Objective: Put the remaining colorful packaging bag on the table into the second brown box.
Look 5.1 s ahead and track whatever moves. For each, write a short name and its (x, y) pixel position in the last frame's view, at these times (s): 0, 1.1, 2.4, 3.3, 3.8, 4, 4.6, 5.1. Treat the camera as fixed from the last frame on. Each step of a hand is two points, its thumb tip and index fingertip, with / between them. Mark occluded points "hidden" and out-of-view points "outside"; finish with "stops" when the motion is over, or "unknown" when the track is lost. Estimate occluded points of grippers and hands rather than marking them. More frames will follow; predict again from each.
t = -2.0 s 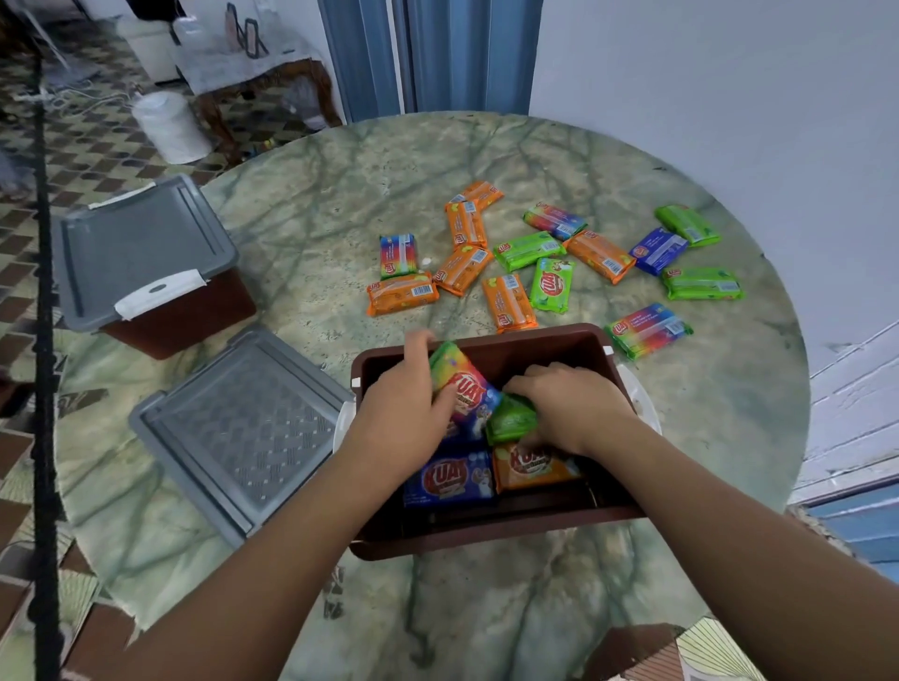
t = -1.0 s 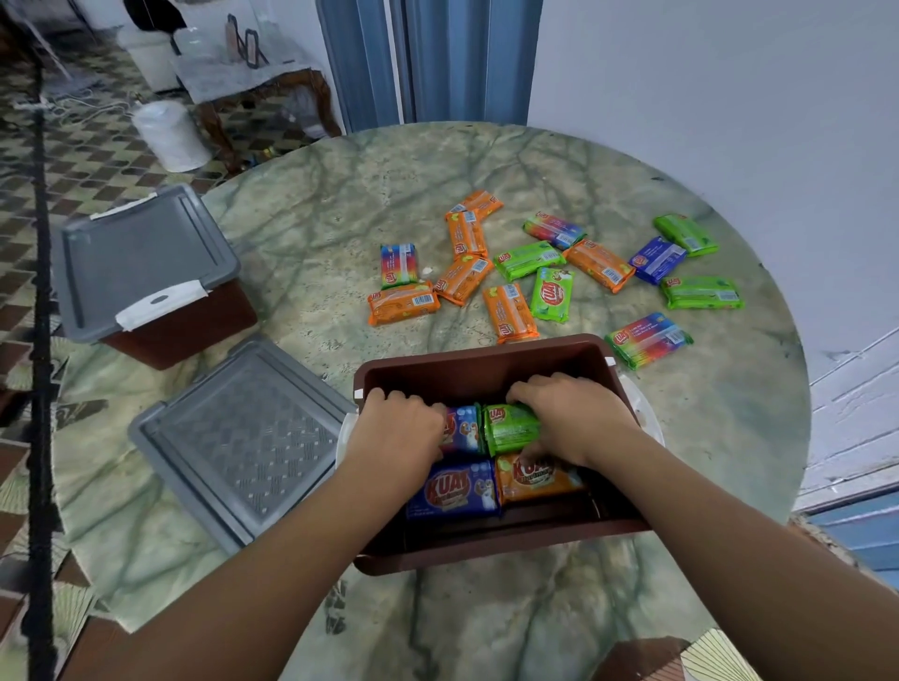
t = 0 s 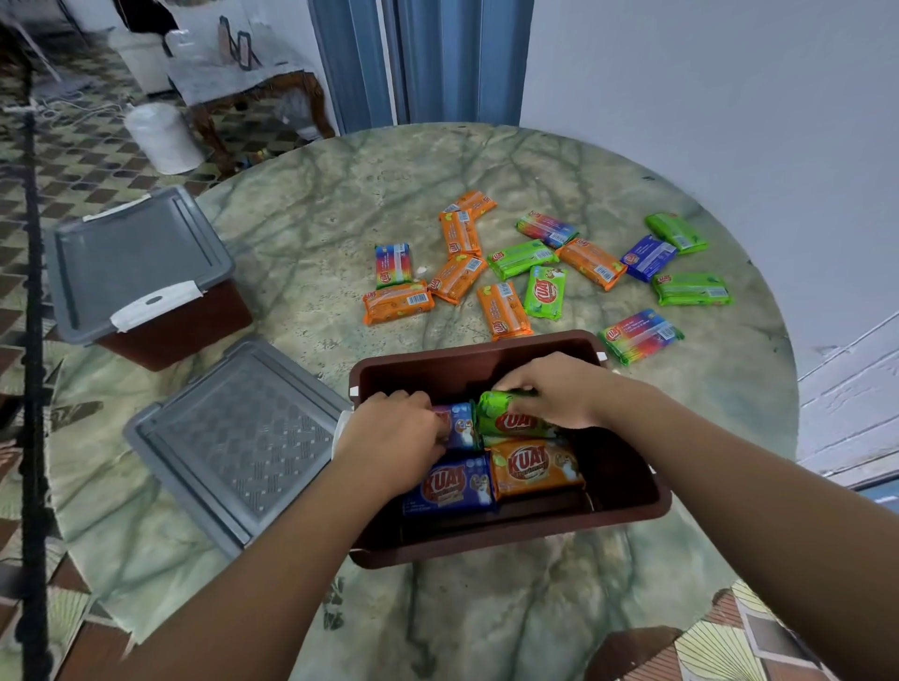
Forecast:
open brown plastic box: (500, 448) (500, 448) (499, 402) stops
rainbow Kuat packet: (449, 425) (445, 372) stops
green Kuat packet: (514, 416) (516, 380) stops
orange Kuat packet: (398, 302) (398, 302) (398, 302) (417, 296) (424, 292) (418, 253) (472, 366) (466, 414)
orange Kuat packet: (504, 309) (504, 309) (504, 309) (489, 299) (484, 262) (489, 237) (525, 345) (524, 422)
left hand: (452, 440)/(451, 426) (459, 414)/(438, 393) (452, 329)/(425, 312) (414, 324)/(406, 289) (435, 320)/(412, 287) (437, 274)/(405, 249) (477, 402)/(471, 331) (469, 439)/(469, 387)
right hand: (509, 400)/(493, 386) (503, 387)/(505, 362) (516, 331)/(527, 312) (482, 326)/(513, 285) (472, 289)/(501, 265) (470, 259)/(504, 237) (519, 382)/(530, 325) (530, 447)/(514, 385)

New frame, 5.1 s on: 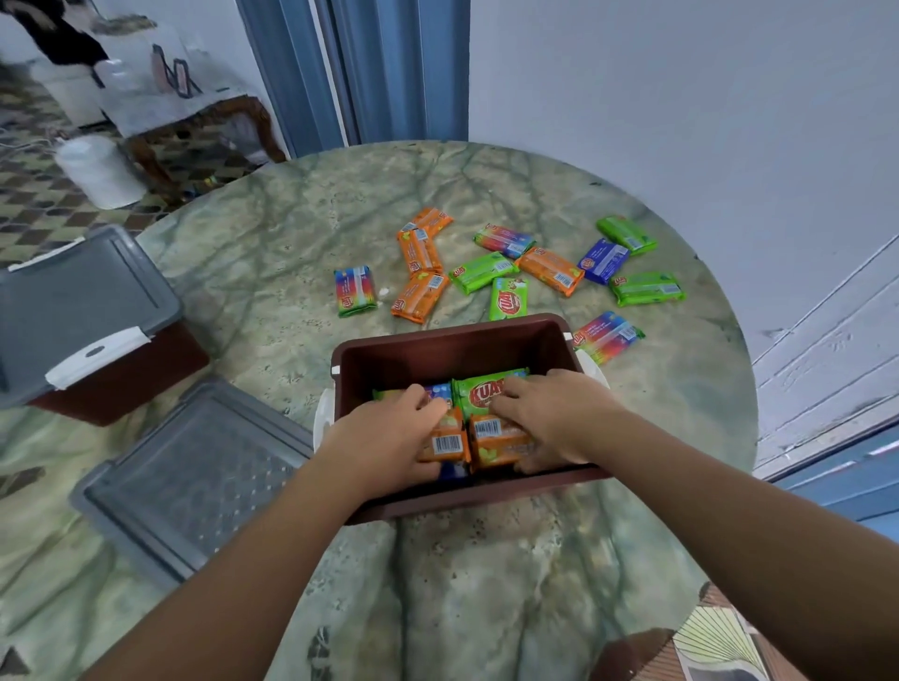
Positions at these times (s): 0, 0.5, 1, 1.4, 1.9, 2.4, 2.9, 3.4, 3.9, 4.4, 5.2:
orange Kuat packet: (500, 438) (500, 437) (501, 436) (500, 436) (496, 429) (499, 436) (502, 442) (495, 400) (498, 406) (496, 429) (496, 439)
left hand: (446, 463)/(442, 409) (446, 438)/(438, 422) (448, 419)/(436, 428) (429, 478)/(448, 406) (430, 475)/(447, 411) (434, 470)/(442, 418) (436, 472)/(442, 421) (437, 472)/(441, 420) (436, 472)/(442, 422) (438, 472)/(443, 420) (446, 469)/(444, 417)
right hand: (508, 464)/(487, 402) (510, 469)/(490, 401) (508, 469)/(490, 403) (506, 465)/(489, 400) (502, 457)/(502, 407) (490, 411)/(467, 398) (507, 464)/(485, 403) (489, 426)/(500, 398) (495, 402)/(515, 369) (516, 453)/(494, 390) (488, 464)/(485, 398)

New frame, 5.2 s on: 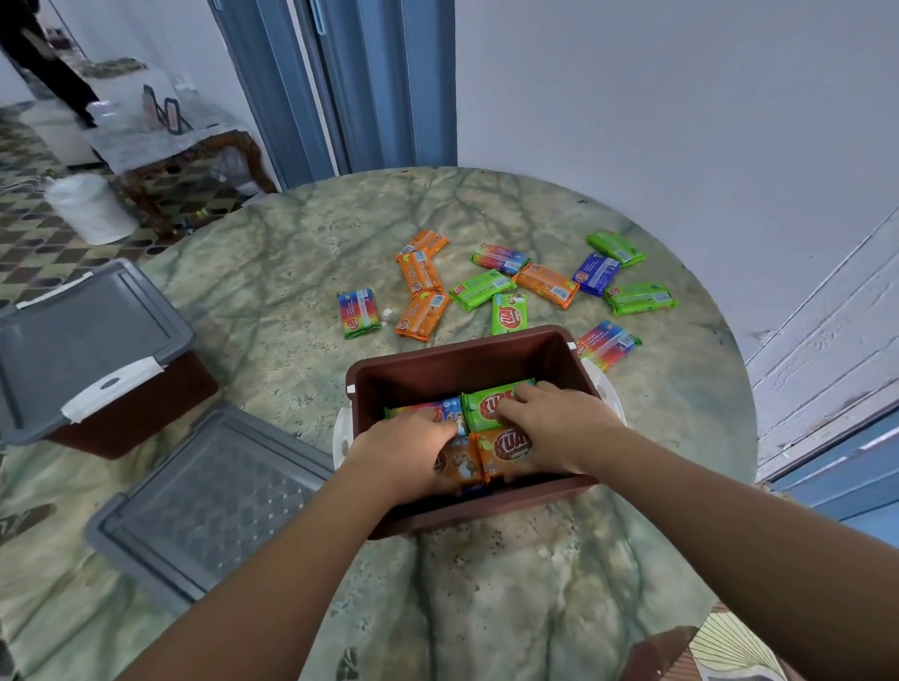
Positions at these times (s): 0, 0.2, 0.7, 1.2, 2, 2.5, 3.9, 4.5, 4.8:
rainbow Kuat packet: (360, 312) (360, 312) (360, 312) (360, 312) (381, 329) (370, 301) (444, 414) stops
orange Kuat packet: (421, 315) (421, 315) (421, 315) (421, 314) (425, 346) (418, 295) (498, 401) stops
left hand: (464, 481)/(457, 431) (461, 402)/(444, 409) (382, 304)/(376, 317) (382, 334)/(364, 322) (390, 354)/(363, 322) (393, 310)/(352, 301) (447, 437)/(438, 390) (437, 391)/(446, 366) (443, 430)/(445, 386)
right hand: (504, 473)/(496, 410) (479, 394)/(486, 387) (435, 318)/(434, 310) (449, 343)/(408, 313) (445, 351)/(415, 319) (414, 315)/(418, 279) (498, 422)/(480, 367) (499, 425)/(491, 369) (489, 409)/(484, 378)

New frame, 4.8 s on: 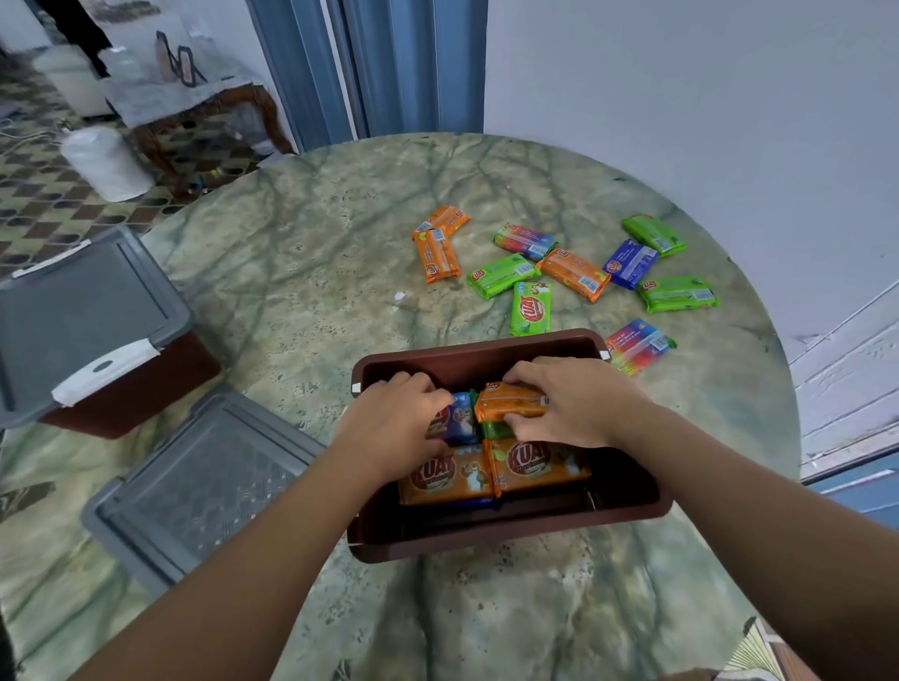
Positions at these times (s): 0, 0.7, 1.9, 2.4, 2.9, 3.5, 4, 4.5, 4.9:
green Kuat packet: (531, 307) (531, 307) (531, 307) (535, 314) (532, 302) (486, 254) (452, 416) (454, 463) (457, 463)
rainbow Kuat packet: (638, 345) (638, 345) (638, 345) (611, 362) (603, 355) (566, 270) (516, 421) (523, 451) (522, 454)
left hand: (453, 436)/(457, 387) (452, 429)/(460, 392) (502, 346)/(492, 356) (563, 297)/(535, 288) (546, 333)/(508, 289) (521, 276)/(472, 251) (463, 464)/(438, 405) (454, 491)/(441, 422) (458, 490)/(447, 423)
right hand: (504, 419)/(501, 382) (510, 384)/(499, 376) (552, 322)/(547, 313) (653, 372)/(604, 324) (611, 368)/(610, 326) (557, 286)/(585, 268) (517, 466)/(513, 400) (526, 489)/(516, 422) (522, 493)/(510, 423)

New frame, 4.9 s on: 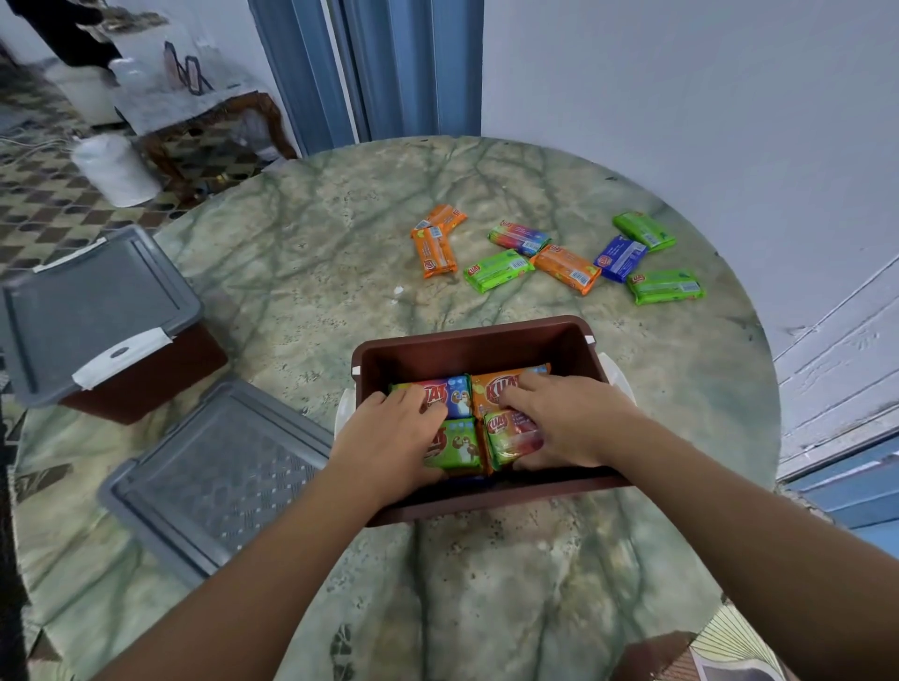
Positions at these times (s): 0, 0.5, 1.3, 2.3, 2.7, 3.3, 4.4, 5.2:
open brown plastic box: (486, 420) (486, 420) (486, 420) (493, 406) (494, 364) stops
green Kuat packet: (452, 445) (452, 445) (455, 445) (444, 384) stops
rainbow Kuat packet: (514, 437) (511, 429) (512, 440) (525, 375) stops
orange Kuat packet: (433, 250) (433, 250) (433, 250) (433, 250) (433, 250) (433, 250) (442, 279) (445, 258)
green Kuat packet: (499, 270) (499, 270) (499, 270) (499, 270) (499, 270) (499, 270) (479, 268) (499, 247)
left hand: (452, 467)/(441, 405) (452, 467)/(443, 408) (457, 462)/(459, 413) (428, 334)/(408, 325) (433, 301)/(415, 291) (450, 248)/(434, 266) (460, 284)/(423, 261) (454, 282)/(433, 237)
right hand: (512, 468)/(501, 405) (502, 413)/(520, 423) (513, 466)/(487, 408) (518, 322)/(511, 304) (516, 293)/(510, 277) (494, 258)/(498, 260) (482, 292)/(484, 255) (488, 277)/(503, 226)

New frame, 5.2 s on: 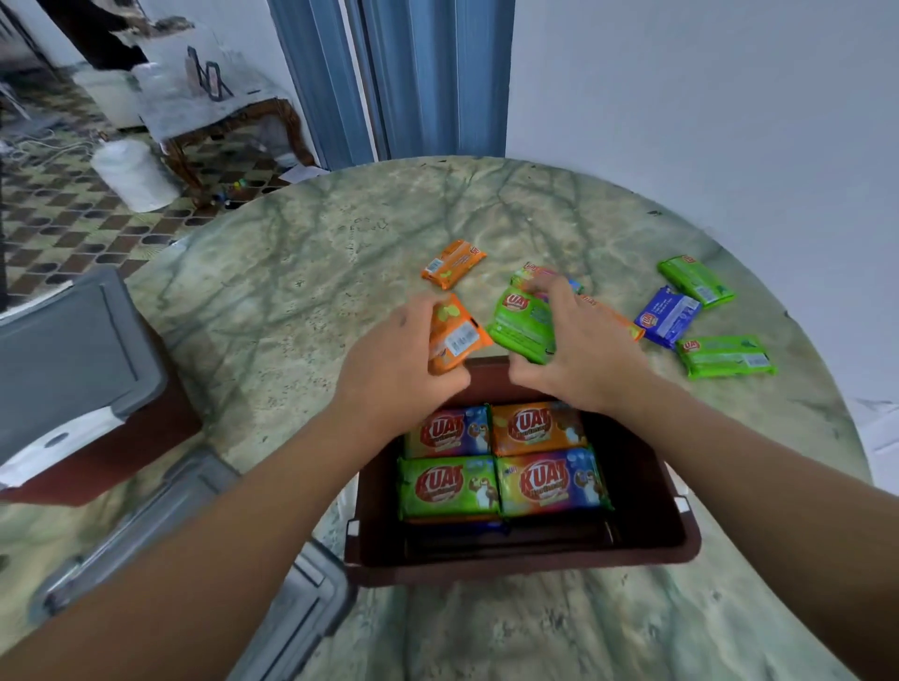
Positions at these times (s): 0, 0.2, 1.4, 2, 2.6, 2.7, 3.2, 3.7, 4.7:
orange Kuat packet: (455, 334) (459, 412) (461, 418) (464, 423) (468, 422) (467, 423) (467, 421) (469, 420) (435, 455)
green Kuat packet: (524, 324) (532, 386) (530, 401) (529, 414) (531, 411) (531, 412) (529, 414) (530, 418) (539, 447)
left hand: (465, 369)/(442, 309) (463, 449)/(450, 379) (463, 408)/(462, 383) (465, 450)/(468, 410) (467, 448)/(469, 411) (466, 447)/(469, 410) (465, 448)/(467, 411) (468, 445)/(465, 416) (453, 288)/(450, 270)
right hand: (508, 362)/(530, 295) (524, 431)/(532, 358) (526, 415)/(514, 393) (524, 402)/(509, 382) (520, 433)/(510, 378) (521, 451)/(512, 381) (526, 449)/(517, 388) (523, 448)/(511, 396) (531, 304)/(527, 272)

